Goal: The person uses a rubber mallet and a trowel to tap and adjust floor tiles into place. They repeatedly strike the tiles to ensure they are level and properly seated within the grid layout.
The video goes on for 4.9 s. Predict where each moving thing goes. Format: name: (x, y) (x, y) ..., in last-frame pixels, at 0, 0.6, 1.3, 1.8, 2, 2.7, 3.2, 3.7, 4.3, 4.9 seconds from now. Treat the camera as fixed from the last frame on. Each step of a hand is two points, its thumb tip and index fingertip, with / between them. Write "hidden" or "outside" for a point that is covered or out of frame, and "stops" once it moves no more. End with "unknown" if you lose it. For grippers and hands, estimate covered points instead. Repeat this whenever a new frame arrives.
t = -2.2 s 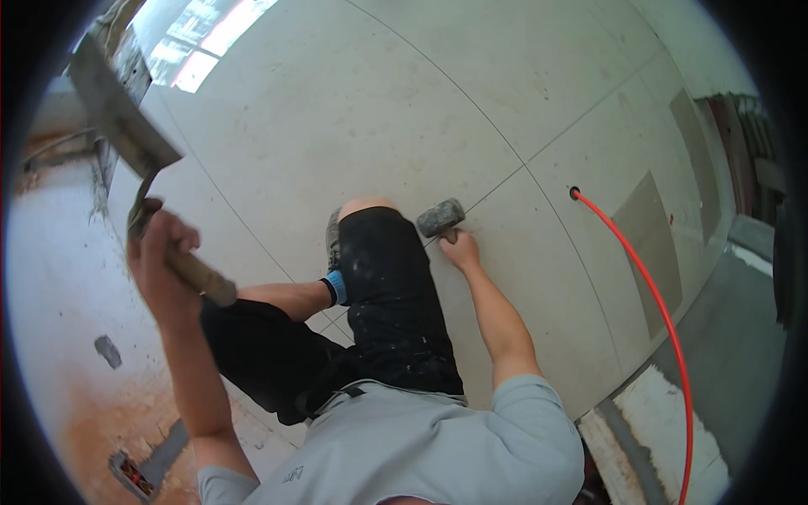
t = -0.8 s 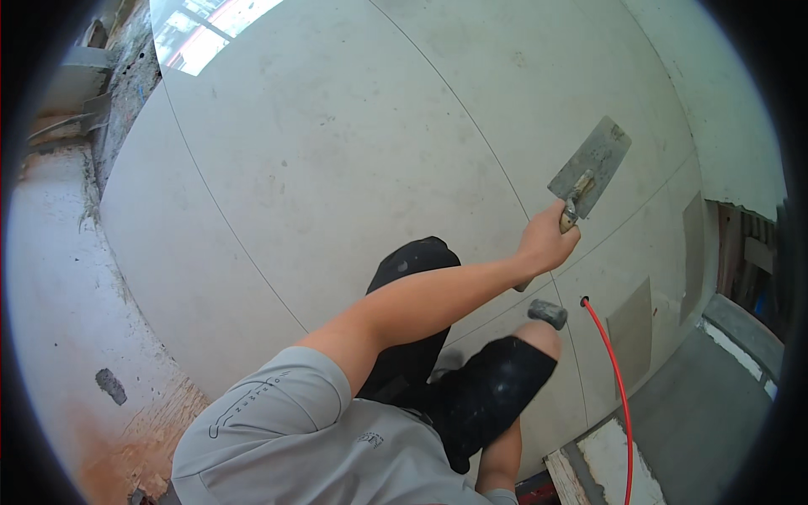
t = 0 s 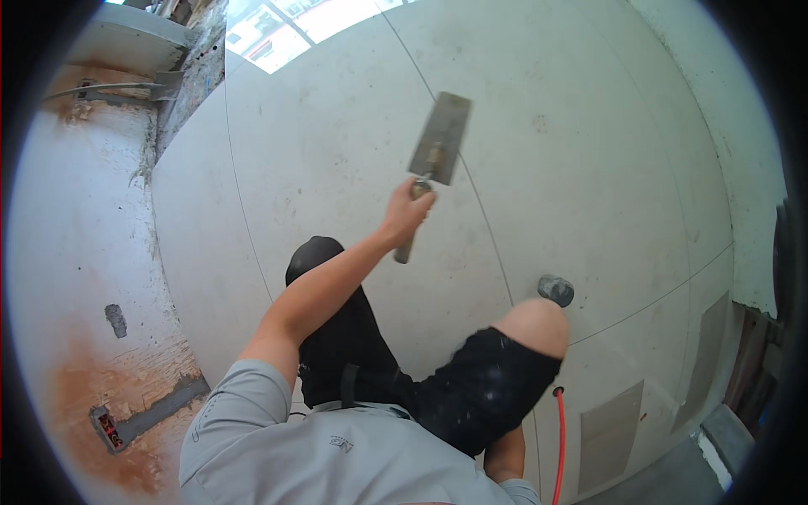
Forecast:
steel trowel with wooden handle: (432, 167) (558, 120) (570, 105) (555, 126) (550, 136) (656, 92) (699, 108) (652, 53) outside outside
rubber mallet with wooden handle: (554, 294) (557, 226) (593, 230) (600, 284) (589, 278) (574, 265) (643, 268) (648, 241) (596, 49) (652, 125)
left hand: (435, 198)/(429, 198) (534, 183)/(526, 171) (546, 129)/(539, 125) (529, 142)/(521, 139) (526, 151)/(519, 148) (647, 114)/(641, 107) (678, 116)/(679, 111) (645, 62)/(639, 62) outside outside
right hand: (506, 366)/(511, 372) (536, 277)/(541, 283) (546, 277)/(544, 282) (558, 305)/(553, 315) (558, 301)/(555, 310) (559, 281)/(553, 289) (619, 260)/(611, 272) (647, 245)/(638, 258) (603, 60)/(607, 72) (654, 135)/(657, 147)

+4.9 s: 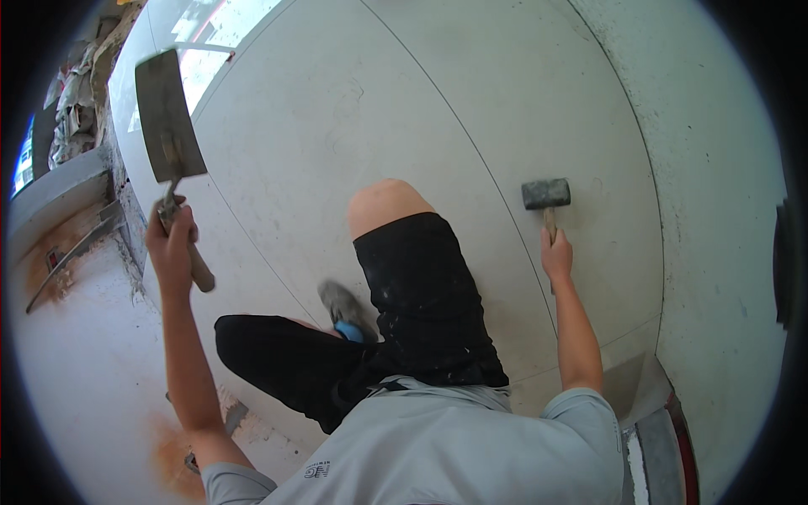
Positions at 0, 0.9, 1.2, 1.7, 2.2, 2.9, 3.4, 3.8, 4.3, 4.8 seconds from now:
steel trowel with wooden handle: (174, 162) (469, 205) (492, 260) (495, 235) (508, 228) stops
rubber mallet with wooden handle: (548, 206) (591, 199) (581, 212) (578, 209) (578, 215) (577, 217) (576, 217) (576, 227) (582, 298) (582, 290)
left hand: (184, 207)/(185, 201) (452, 210)/(453, 218) (459, 273)/(461, 273) (485, 263)/(475, 259) (508, 256)/(493, 255) (512, 255)/(497, 255) stops
right hand: (541, 228)/(548, 237) (571, 199)/(575, 209) (561, 212)/(563, 223) (556, 209)/(559, 220) (557, 217)/(560, 226) (556, 220)/(558, 226) (554, 220)/(556, 226) (556, 233)/(561, 231) (556, 314)/(564, 286) (554, 313)/(561, 288)

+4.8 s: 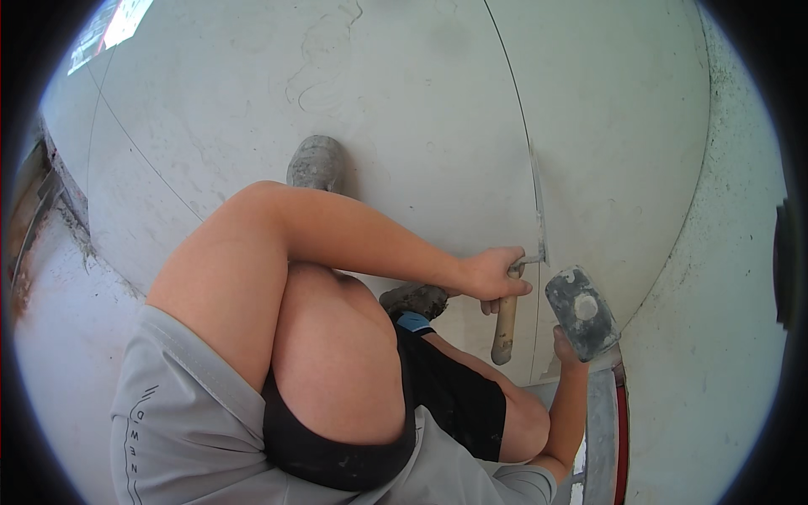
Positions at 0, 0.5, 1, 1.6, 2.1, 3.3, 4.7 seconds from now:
steel trowel with wooden handle: (538, 250) (538, 249) (538, 250) (541, 249) (541, 249) (541, 244) (570, 264)
rubber mallet with wooden handle: (581, 316) (572, 321) (574, 313) (575, 323) (571, 313) (571, 306) (608, 276)
left hand: (530, 287)/(514, 276) (530, 286)/(516, 278) (531, 287)/(515, 278) (530, 287)/(517, 276) (532, 287)/(520, 278) (530, 282)/(520, 275) (549, 312)/(534, 292)
right hand: (546, 328)/(560, 305) (541, 319)/(561, 289) (542, 318)/(559, 299) (542, 325)/(558, 305) (540, 320)/(559, 288) (545, 311)/(558, 279) (584, 276)/(588, 282)

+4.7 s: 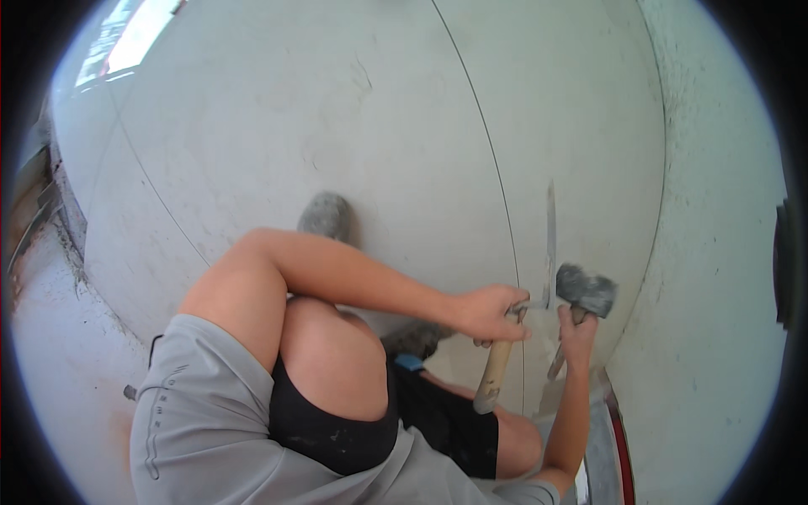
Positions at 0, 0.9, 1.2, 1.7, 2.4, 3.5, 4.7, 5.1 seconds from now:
steel trowel with wooden handle: (543, 293) (178, 121) (156, 77) (89, 144) (71, 246) hidden hidden hidden
rubber mallet with wooden handle: (582, 304) (659, 86) (596, 51) outside outside outside outside outside
left hand: (529, 335)/(514, 320) (174, 159)/(171, 175) (147, 118)/(146, 137) (86, 174)/(86, 192) (74, 270)/(85, 288) unknown
right hand: (560, 308)/(564, 313) (639, 78)/(655, 99) (581, 35)/(597, 70) outside outside outside outside outside

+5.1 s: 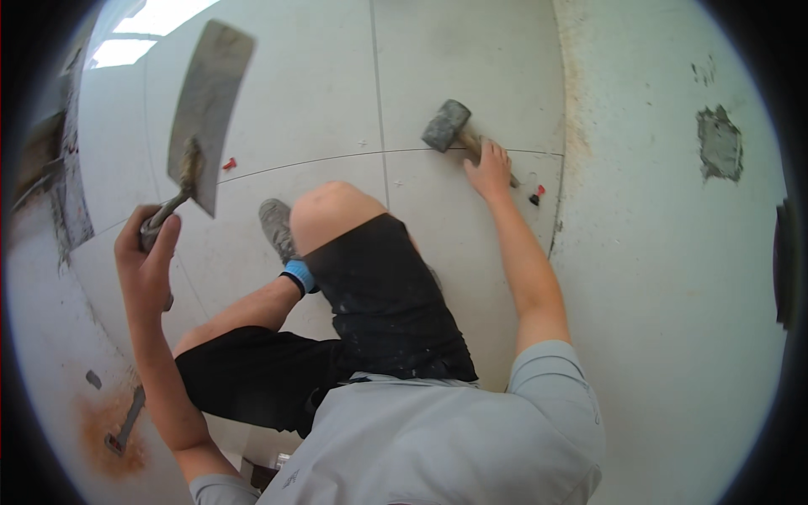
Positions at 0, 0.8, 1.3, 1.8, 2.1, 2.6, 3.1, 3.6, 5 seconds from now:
steel trowel with wooden handle: (193, 164) (239, 42) outside (157, 82) (170, 38) (150, 61) (149, 29) outside outside
rubber mallet with wooden handle: (460, 134) (370, 217) (427, 82) (457, 34) (402, 10) outside outside outside outside
left hand: (171, 217)/(169, 221) (208, 86)/(204, 90) (229, 22)/(222, 27) (146, 107)/(144, 117) (157, 63)/(153, 73) (144, 74)/(140, 86) (139, 39)/(133, 52) outside outside
right hand: (469, 157)/(484, 140) (419, 251)/(433, 253) (440, 104)/(457, 104) (473, 51)/(498, 51) (421, 17)/(437, 12) outside outside outside outside

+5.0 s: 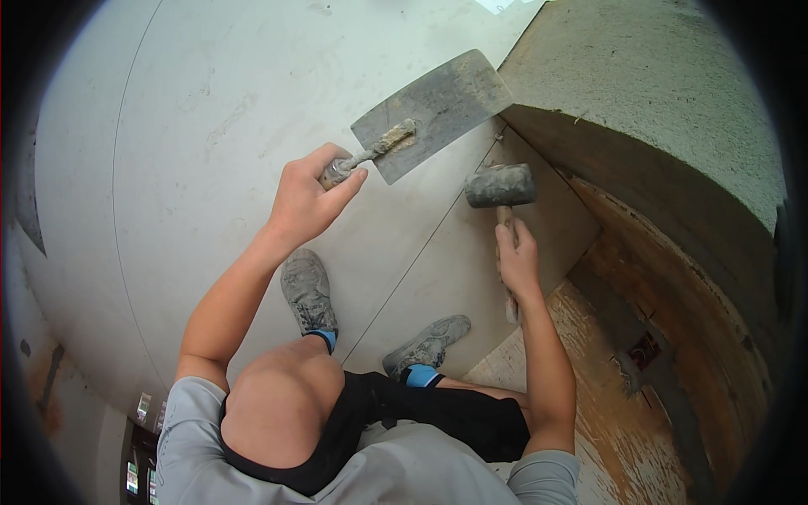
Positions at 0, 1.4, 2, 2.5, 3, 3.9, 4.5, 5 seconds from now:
steel trowel with wooden handle: (396, 136) (415, 141) (432, 158) (481, 221) stops
rubber mallet with wooden handle: (502, 202) (534, 191) (508, 194) (557, 242) (563, 232) (565, 200) (556, 192) (555, 196)
left hand: (363, 173)/(351, 170) (387, 178)/(376, 181) (404, 194)/(393, 197) (472, 228)/(462, 241) (473, 231)/(465, 244) (485, 224)/(477, 239) (481, 226)/(475, 241) (477, 227)/(471, 240)
right hand: (506, 220)/(505, 215) (511, 210)/(504, 211) (502, 220)/(501, 219) (550, 266)/(548, 265) (554, 257)/(552, 256) (557, 229)/(565, 219) (552, 224)/(559, 215) (549, 226)/(557, 215)

